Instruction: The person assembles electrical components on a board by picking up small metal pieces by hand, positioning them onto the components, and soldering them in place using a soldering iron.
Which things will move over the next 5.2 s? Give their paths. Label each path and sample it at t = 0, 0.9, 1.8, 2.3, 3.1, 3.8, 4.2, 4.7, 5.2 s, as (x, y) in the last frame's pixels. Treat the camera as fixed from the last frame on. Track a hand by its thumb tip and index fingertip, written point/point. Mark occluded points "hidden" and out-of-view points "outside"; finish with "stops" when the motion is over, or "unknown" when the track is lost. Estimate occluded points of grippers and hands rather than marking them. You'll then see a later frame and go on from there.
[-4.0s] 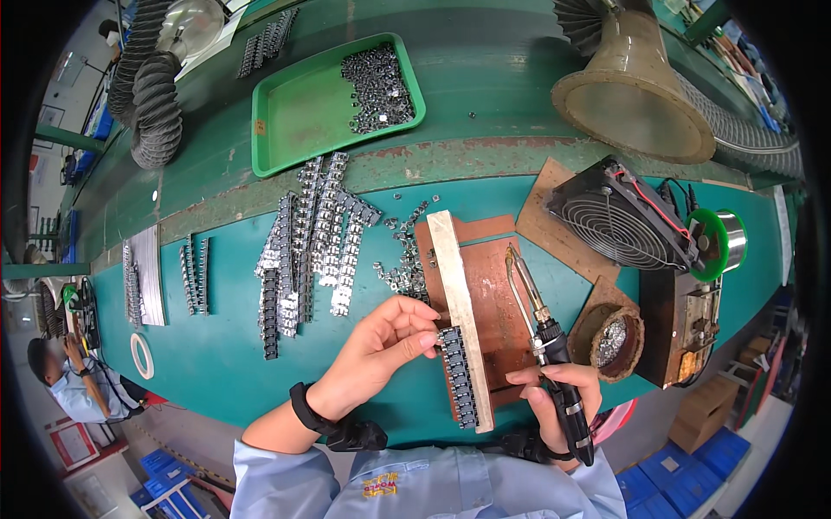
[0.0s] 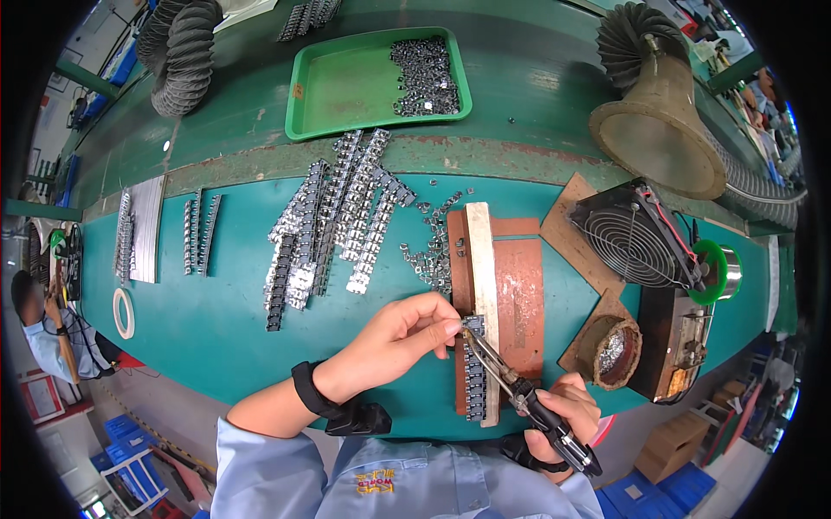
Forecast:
black soldering iron: (528, 400) (557, 383) (557, 386) (557, 386) (555, 389) (534, 403) stops
small metal clip: hidden hidden (415, 272) (454, 325) (459, 329) stops
right hand: (521, 433)/(541, 393) (550, 434)/(572, 380) (550, 423)/(569, 381) (549, 421)/(569, 379) (549, 436)/(567, 383) (537, 441)/(546, 397) stops

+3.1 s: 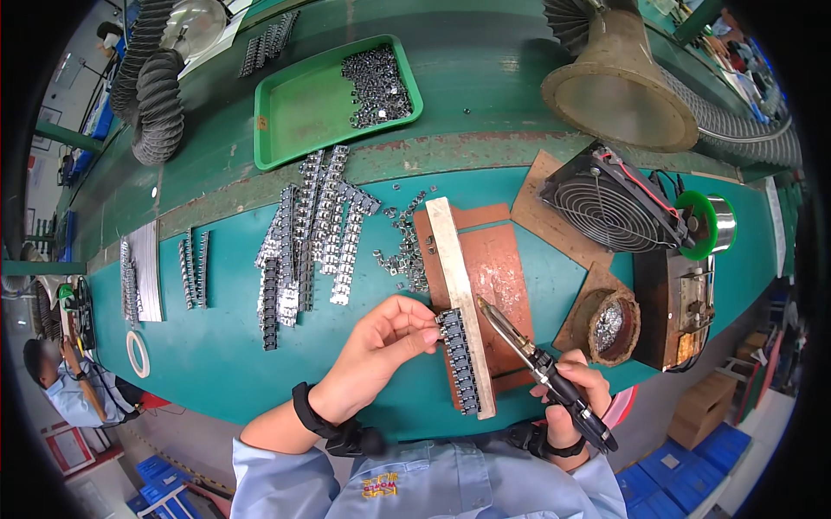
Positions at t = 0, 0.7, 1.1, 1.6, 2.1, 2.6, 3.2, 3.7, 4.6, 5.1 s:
black soldering iron: (548, 372) (526, 390) (524, 389) (529, 391) (528, 389) (558, 371) stops
small metal clip: hidden hidden hidden hidden hidden hidden hidden (402, 286) (431, 335) (439, 339)
right hand: (547, 422)/(562, 365) (533, 428)/(539, 381) (530, 428)/(539, 381) (535, 426)/(543, 383) (536, 425)/(544, 380) (568, 418)/(577, 363) (569, 416)/(579, 364) (570, 413)/(584, 369) (565, 408)/(581, 366) unknown

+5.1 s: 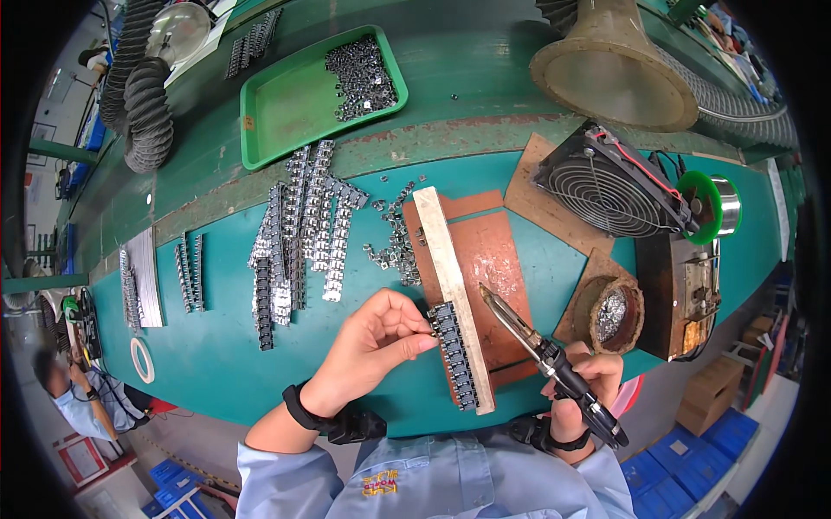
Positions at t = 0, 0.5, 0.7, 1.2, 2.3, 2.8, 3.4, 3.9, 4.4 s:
black soldering iron: (558, 363) (556, 363) (556, 363) (549, 379) (517, 401) (527, 400) (518, 403) (571, 395) (609, 400)
left hand: (428, 344)/(417, 323) (433, 344)/(424, 322) (432, 343)/(430, 336) (432, 339)/(437, 345) (436, 336)/(442, 346) (436, 336)/(444, 345) unknown

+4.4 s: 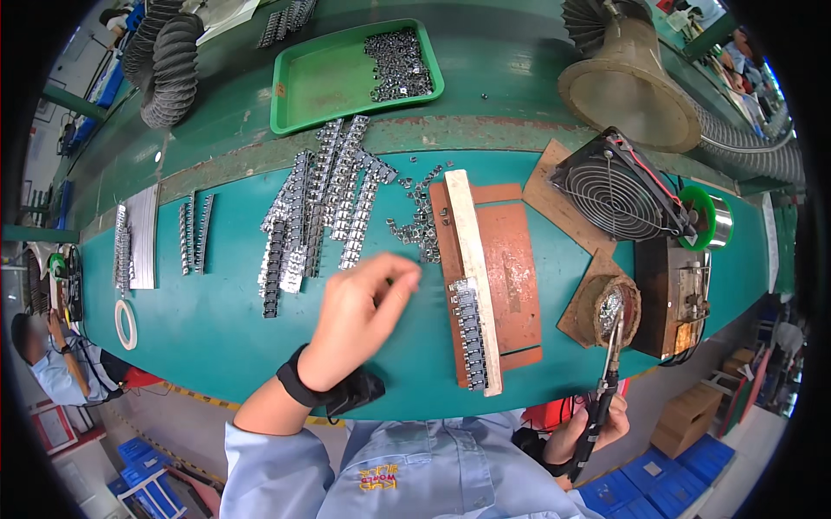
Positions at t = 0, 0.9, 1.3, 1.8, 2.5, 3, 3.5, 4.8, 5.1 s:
black soldering iron: (604, 394) (570, 360) (567, 360) (564, 360) (563, 360) (560, 361) (523, 396) (525, 396) (535, 396)
small metal clip: hidden (437, 308) (450, 323) (450, 325) (449, 325) (451, 324) stops
left hand: (420, 288)/(417, 281) (418, 313)/(417, 306) (440, 332)/(439, 314) (442, 332)/(438, 309) (436, 328)/(436, 299) (439, 326)/(438, 294) (445, 324)/(442, 292) stops
right hand: (582, 410)/(611, 403) (551, 393)/(588, 376) (544, 391)/(583, 377) (541, 397)/(581, 380) (538, 398)/(579, 382) (539, 401)/(578, 381) (514, 426)/(547, 401) (518, 428)/(549, 401) (524, 428)/(557, 400)

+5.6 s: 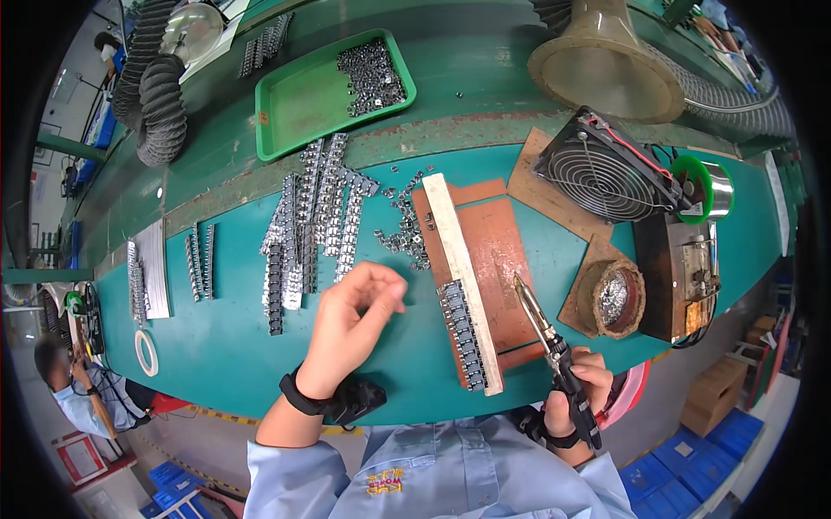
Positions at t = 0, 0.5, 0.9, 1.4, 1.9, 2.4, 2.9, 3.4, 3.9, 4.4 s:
small metal clip: hidden (412, 266) (397, 263) (431, 302) (442, 323) (444, 322) (444, 321) (449, 331) (452, 335) hidden
left hand: (406, 300)/(401, 286) (409, 275)/(407, 264) (397, 276)/(392, 264) (418, 311)/(423, 299) (431, 328)/(434, 318) (432, 328)/(436, 321) (435, 330)/(436, 317) (438, 333)/(435, 312) (443, 336)/(439, 319) unknown
right hand: (545, 396)/(577, 369) (544, 395)/(571, 368) (545, 379)/(571, 360) (549, 382)/(572, 360) (544, 384)/(572, 361) (546, 383)/(575, 363) (547, 385)/(575, 364) (546, 393)/(574, 366) (544, 399)/(574, 367) (544, 399)/(573, 368)

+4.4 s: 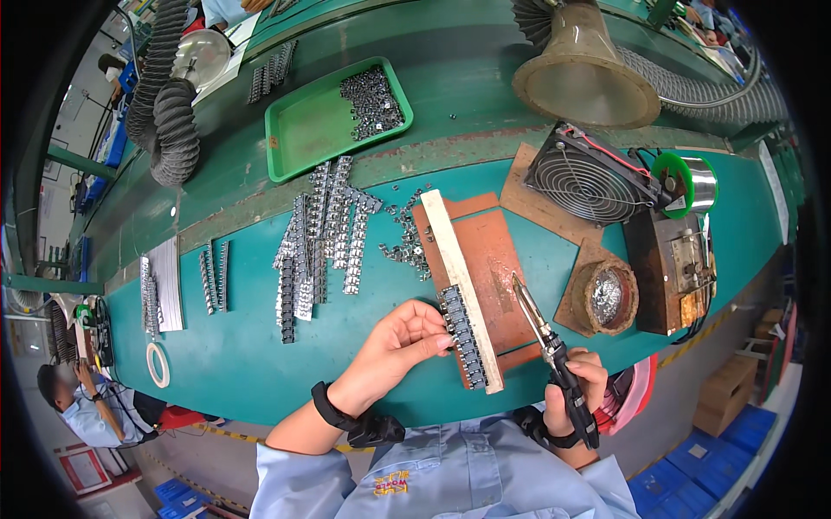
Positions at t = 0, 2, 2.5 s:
black soldering iron: (557, 357) (528, 398) (528, 398)
right hand: (543, 396)/(571, 365) (527, 426)/(546, 400) (526, 426)/(545, 401)

